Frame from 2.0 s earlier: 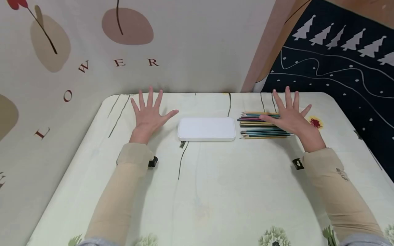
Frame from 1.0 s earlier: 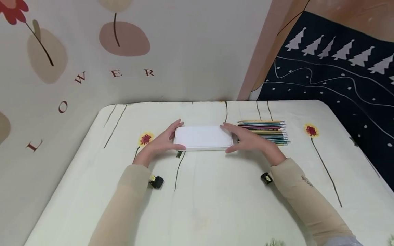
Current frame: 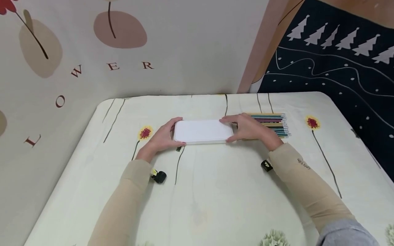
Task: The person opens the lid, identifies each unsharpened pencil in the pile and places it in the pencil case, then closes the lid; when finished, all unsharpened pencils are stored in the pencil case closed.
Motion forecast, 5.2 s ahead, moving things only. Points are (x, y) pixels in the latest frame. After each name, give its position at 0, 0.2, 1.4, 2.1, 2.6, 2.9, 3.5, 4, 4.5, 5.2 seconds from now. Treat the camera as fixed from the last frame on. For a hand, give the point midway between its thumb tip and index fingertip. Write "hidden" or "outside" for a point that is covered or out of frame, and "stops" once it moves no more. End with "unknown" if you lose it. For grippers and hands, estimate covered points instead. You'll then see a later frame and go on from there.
white hinged pencil case: (204, 132) (204, 131) (204, 124) (205, 122) stops
right hand: (218, 131) (218, 131) (222, 104) (220, 96) (222, 95) (233, 94) (268, 97) (283, 105) (286, 120) (281, 126)

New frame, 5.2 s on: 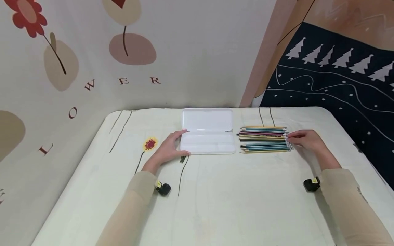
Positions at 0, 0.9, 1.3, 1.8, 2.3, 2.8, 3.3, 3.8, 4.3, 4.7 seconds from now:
yellow unsharpened pencil: (263, 137) (265, 133) (266, 131) (255, 127) (233, 133) (222, 137) (215, 140) (212, 141) stops

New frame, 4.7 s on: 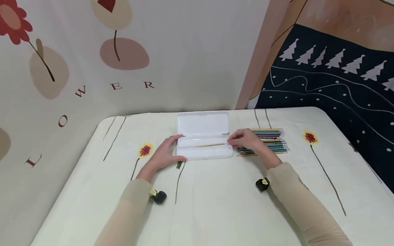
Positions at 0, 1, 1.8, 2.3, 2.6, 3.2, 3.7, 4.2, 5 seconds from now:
red unsharpened pencil: (258, 137) (258, 137) (258, 137) (258, 137) (258, 137) (258, 138) (257, 138) (263, 130) (230, 136)
right hand: (223, 141) (251, 129) (279, 130) (280, 134) (278, 135) (278, 136) (279, 137) (283, 128) (249, 128)

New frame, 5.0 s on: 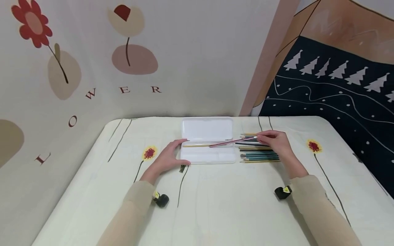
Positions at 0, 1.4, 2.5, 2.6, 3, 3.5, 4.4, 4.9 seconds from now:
red unsharpened pencil: (233, 141) (208, 147) stops
right hand: (252, 134) (231, 138) (276, 136) (279, 138) (278, 143) stops

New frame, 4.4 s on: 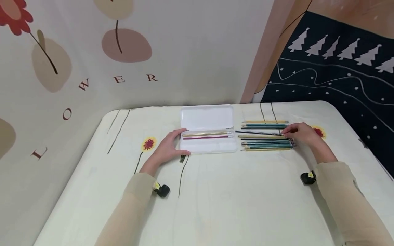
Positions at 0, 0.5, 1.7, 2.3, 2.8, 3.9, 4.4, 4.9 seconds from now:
dark blue unsharpened pencil: (260, 133) (260, 131) hidden (254, 126) (239, 130) (209, 133) stops

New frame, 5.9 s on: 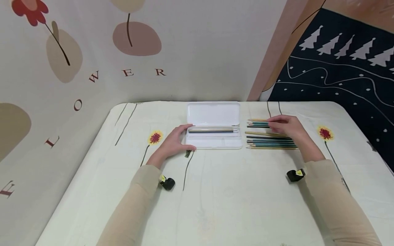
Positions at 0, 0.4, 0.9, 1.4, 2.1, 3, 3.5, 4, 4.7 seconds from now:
yellow unsharpened pencil: (271, 134) (271, 134) (271, 134) (271, 134) (271, 134) (270, 134) (270, 129) (268, 126) (243, 127)
right hand: (263, 121) (272, 121) (283, 124) (290, 127) (290, 134) (290, 132) (293, 124) (292, 119) (263, 119)

